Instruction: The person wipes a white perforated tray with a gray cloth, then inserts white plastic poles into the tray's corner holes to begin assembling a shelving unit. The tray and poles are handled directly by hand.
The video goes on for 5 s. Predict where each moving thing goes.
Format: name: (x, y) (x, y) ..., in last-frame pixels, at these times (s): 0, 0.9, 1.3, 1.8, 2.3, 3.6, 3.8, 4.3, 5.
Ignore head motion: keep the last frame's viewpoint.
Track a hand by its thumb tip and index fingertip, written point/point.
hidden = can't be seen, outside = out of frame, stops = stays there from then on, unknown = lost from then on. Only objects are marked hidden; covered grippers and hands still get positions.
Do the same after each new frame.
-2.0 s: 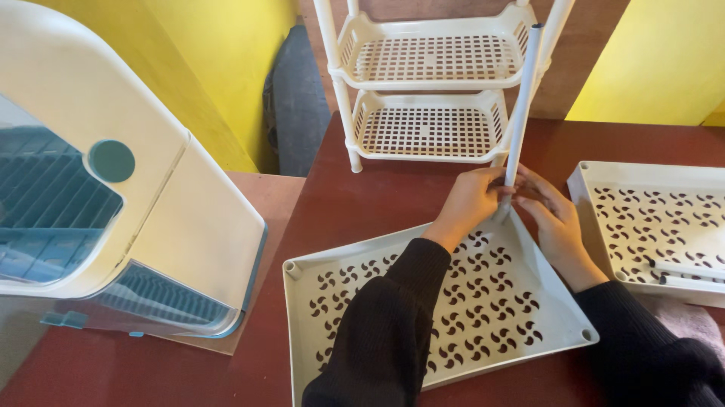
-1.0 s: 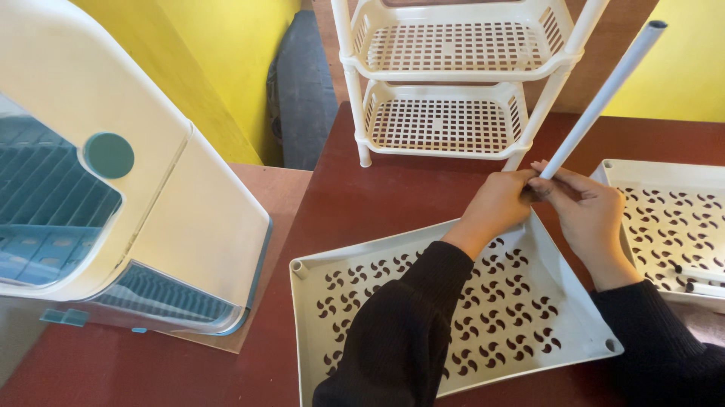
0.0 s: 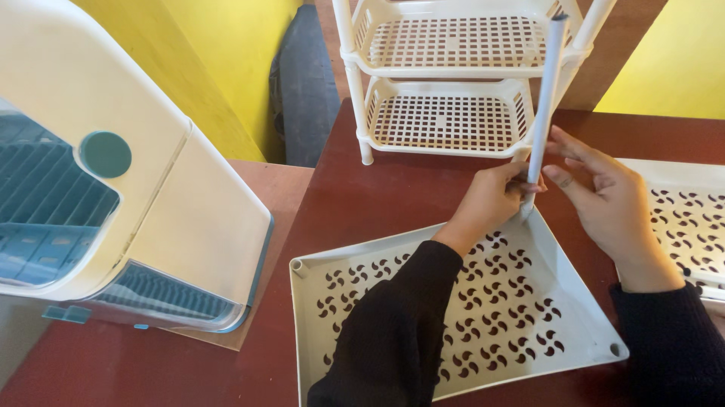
white plastic pole: (544, 113) (595, 139) (502, 145) (552, 115) (616, 122) (606, 127) (591, 126) stops
left hand: (530, 184)/(540, 176) (509, 156)/(514, 148) (439, 106)/(448, 114) (522, 120)/(527, 93) (605, 168)/(594, 135) (637, 122)/(618, 155) (629, 130)/(596, 157) (621, 116)/(599, 154) (611, 132)/(579, 156)
right hand: (550, 171)/(548, 147) (648, 159)/outside (557, 183)/(569, 172) (540, 184)/(545, 183) (549, 191)/(548, 174) (569, 197)/(573, 188) (558, 200)/(554, 184) (558, 201)/(564, 197) (544, 202)/(545, 185)

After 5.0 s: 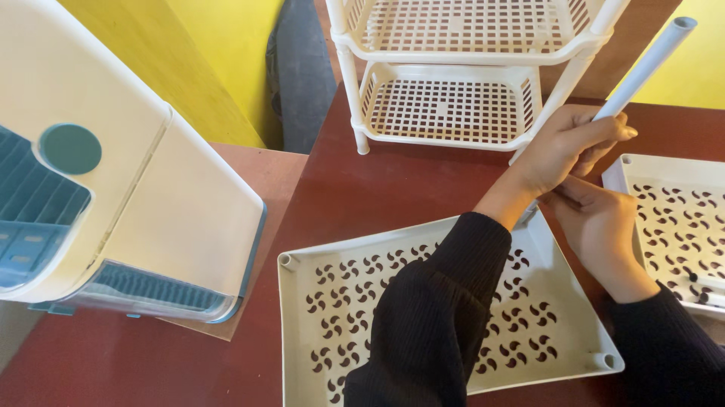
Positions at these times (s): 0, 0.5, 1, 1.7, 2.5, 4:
white perforated tray: (442, 313) (443, 305) (410, 282) (472, 275) stops
white plastic pole: (604, 116) (599, 115) (606, 125) (609, 129) (632, 130) outside
left hand: (625, 126)/(588, 152) (631, 97)/(616, 127) (642, 126)/(609, 152) (646, 135)/(599, 156) (661, 115)/(622, 143) (479, 244)/(471, 234)
right hand: (547, 199)/(549, 180) (563, 184)/(549, 177) (542, 203)/(550, 192) (546, 204)/(544, 186) (716, 242)/(700, 217) (627, 395)/(626, 315)

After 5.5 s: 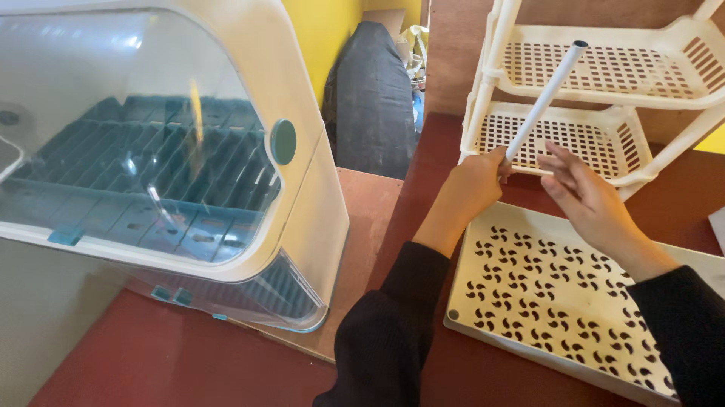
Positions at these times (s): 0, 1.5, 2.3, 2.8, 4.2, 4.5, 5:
white plastic pole: (535, 115) (529, 110) (568, 150) (521, 110) (519, 117) (515, 122) (514, 124)
left hand: (495, 173)/(502, 165) (535, 97)/(549, 90) (487, 175)/(473, 164) (500, 168)/(497, 159) (510, 154)/(498, 137) (500, 155)/(497, 137) (533, 129)/(519, 141)
right hand: (546, 182)/(549, 146) (503, 170)/(503, 155) (657, 104)/(623, 126) (557, 128)/(528, 144) (495, 191)/(492, 173) (495, 198)/(493, 180) (490, 177)/(494, 157)

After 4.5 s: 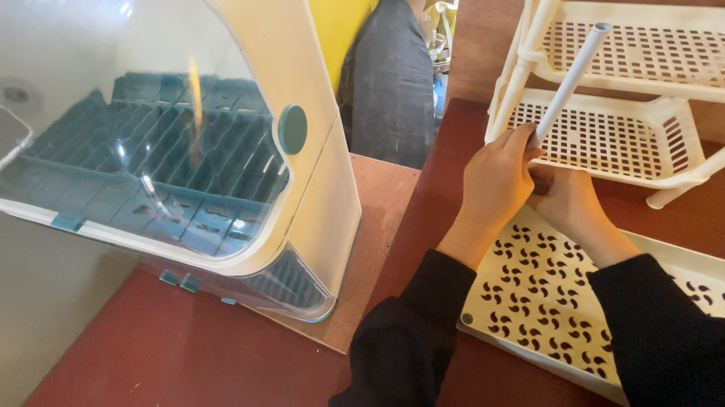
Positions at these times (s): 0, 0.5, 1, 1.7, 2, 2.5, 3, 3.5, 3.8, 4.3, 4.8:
white plastic pole: (552, 113) (551, 115) (545, 118) (547, 115) (547, 118) (544, 119) (545, 120) (554, 119) (548, 115) (550, 125) (568, 150)
left hand: (533, 149)/(532, 129) (575, 122)/(557, 135) (564, 129)/(533, 149) (561, 134)/(530, 144) (569, 123)/(550, 143) (567, 117)/(544, 143) (567, 123)/(541, 142) (585, 90)/(578, 116) (580, 94)/(565, 118) (562, 142)/(519, 114) outside
right hand: (521, 195)/(521, 175) (518, 172)/(523, 151) (512, 193)/(511, 179) (513, 187)/(507, 176) (515, 180)/(519, 161) (508, 185)/(510, 176) (508, 190)/(508, 174) (510, 188)/(508, 178) (511, 186)/(508, 173) (649, 270)/(641, 244) outside

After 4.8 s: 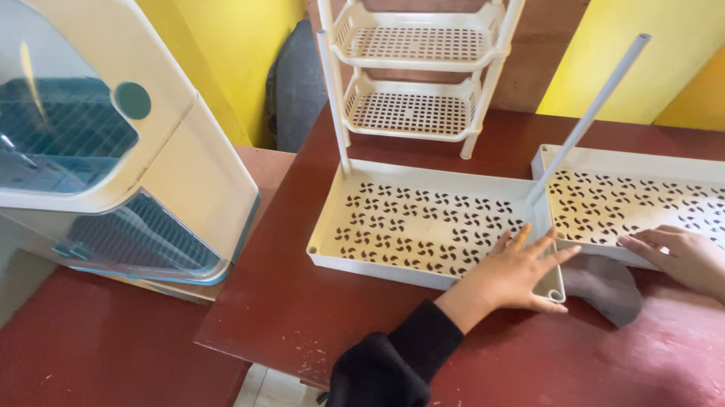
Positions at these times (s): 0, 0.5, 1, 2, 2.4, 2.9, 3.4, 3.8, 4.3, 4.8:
white plastic pole: hidden (638, 240) (644, 246) (552, 262) (580, 244) (615, 233) (674, 230) (720, 246) (541, 203) (640, 215)
white plastic pole: hidden (698, 264) outside outside outside outside stops
left hand: (566, 320)/(582, 250) (568, 305)/(557, 253) (580, 291)/(575, 253) (546, 232)/(529, 216) (584, 207)/(558, 191) (642, 209)/(607, 185) (682, 193)/(704, 205) outside (494, 164)/(483, 155) (554, 241)/(509, 225)
right hand: (631, 244)/(632, 240) (619, 248)/(639, 234) (624, 256)/(615, 240) (613, 257)/(608, 230) (595, 261)/(601, 215) (593, 249)/(602, 206) (580, 284)/(568, 262) (582, 293)/(575, 278) (618, 259)/(603, 245) outside

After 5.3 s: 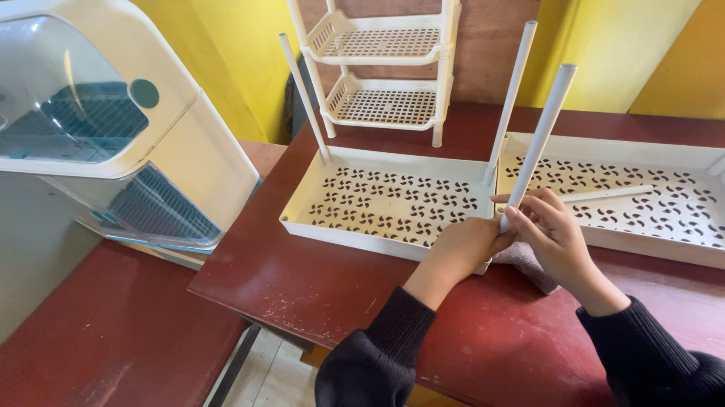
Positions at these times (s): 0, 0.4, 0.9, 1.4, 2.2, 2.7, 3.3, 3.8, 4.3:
white plastic pole: (530, 164) (509, 181) (520, 193) (534, 193) (565, 207) (531, 199) (516, 206) (449, 171) (423, 171)
left hand: (517, 234)/(500, 242) (503, 239)/(483, 249) (503, 251)/(501, 236) (512, 262)/(499, 238) (603, 195)/(581, 220) (569, 189)/(545, 210) (545, 202)/(527, 227) (457, 151)/(451, 182) (323, 171)/(332, 166)
right hand: (512, 212)/(500, 197) (495, 228)/(486, 216) (494, 240)/(491, 224) (502, 241)/(502, 223) (522, 251)/(523, 234) (515, 255)/(512, 239) (505, 262)/(501, 252) (487, 252)/(490, 225) (483, 165)/(475, 164)

